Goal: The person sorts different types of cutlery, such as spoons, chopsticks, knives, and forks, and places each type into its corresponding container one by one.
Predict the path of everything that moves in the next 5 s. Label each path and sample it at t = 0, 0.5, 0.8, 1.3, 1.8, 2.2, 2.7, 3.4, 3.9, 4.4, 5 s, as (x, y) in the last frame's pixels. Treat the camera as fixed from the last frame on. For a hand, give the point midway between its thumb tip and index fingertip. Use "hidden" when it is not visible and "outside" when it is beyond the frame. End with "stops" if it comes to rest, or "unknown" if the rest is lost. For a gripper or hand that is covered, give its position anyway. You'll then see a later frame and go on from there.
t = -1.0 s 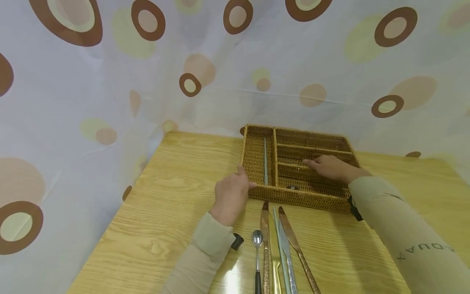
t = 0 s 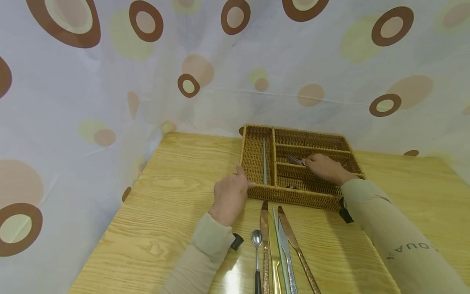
copper table knife: (297, 250) (297, 250) (297, 250) (297, 250) (297, 250) (298, 251) (302, 251) (310, 250) (312, 244) (317, 198) (323, 160)
right hand: (305, 159) (309, 167) (308, 167) (307, 172) unknown

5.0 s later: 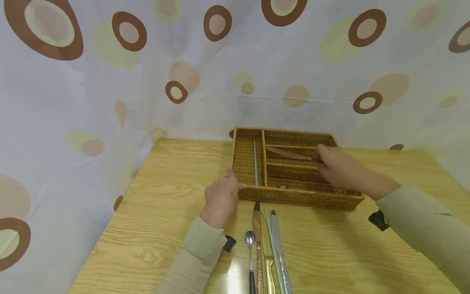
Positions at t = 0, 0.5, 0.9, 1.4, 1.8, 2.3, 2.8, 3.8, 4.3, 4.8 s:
copper table knife: (311, 158) (310, 143) (312, 136) (305, 139) hidden hidden hidden hidden hidden hidden
silver table knife: (281, 255) (281, 255) (281, 255) (281, 255) (281, 255) (281, 255) (281, 255) (280, 255) (286, 254) (296, 253)
right hand: (318, 161) (314, 144) (318, 138) (309, 142) (307, 148) (306, 148) (312, 152) (289, 265) (294, 266) (307, 263)

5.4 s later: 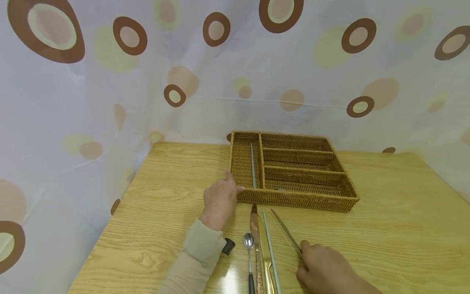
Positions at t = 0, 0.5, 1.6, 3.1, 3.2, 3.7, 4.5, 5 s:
silver table knife: (299, 249) (303, 253) (309, 184) (302, 142) (303, 141) (299, 147) hidden hidden
right hand: (305, 259) (309, 255) (314, 187) (306, 144) (307, 144) (305, 146) (300, 148) (290, 167)

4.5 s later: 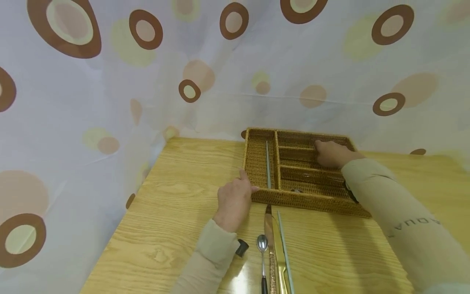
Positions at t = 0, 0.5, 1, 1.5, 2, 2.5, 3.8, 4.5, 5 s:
pale blue chopstick: (286, 256) (286, 256) (286, 256) (288, 260) (292, 262) (290, 261) (294, 211) (268, 162) (262, 146)
right hand: (319, 148) (308, 168) (294, 245) (293, 286) (294, 289) (296, 286) (295, 223) (269, 172) (262, 161)

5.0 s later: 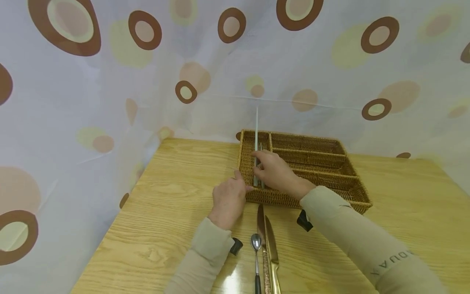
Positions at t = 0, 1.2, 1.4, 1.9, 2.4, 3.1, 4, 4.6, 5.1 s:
pale blue chopstick: (256, 147) (254, 161) (254, 163) stops
gold table knife: (275, 263) (275, 263) (275, 263) (275, 263) (275, 263) (275, 261) (283, 260) (289, 260) (293, 265)
right hand: (256, 161) (254, 175) (255, 178) (255, 177) (263, 187) (278, 270) (279, 274) (288, 274) (302, 278)

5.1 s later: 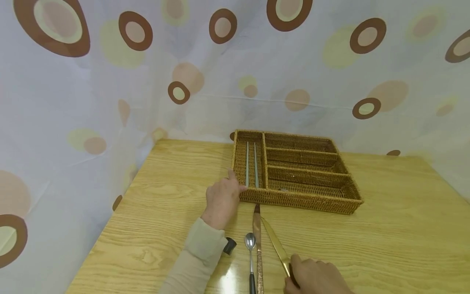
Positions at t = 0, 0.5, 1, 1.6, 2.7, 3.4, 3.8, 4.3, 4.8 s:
gold table knife: (286, 263) (293, 262) (301, 256) (307, 203) (304, 145) (308, 142) (308, 146) (306, 148) hidden
right hand: (296, 275) (307, 279) (306, 265) (315, 212) (311, 151) (314, 147) (315, 151) (312, 150) (309, 155)

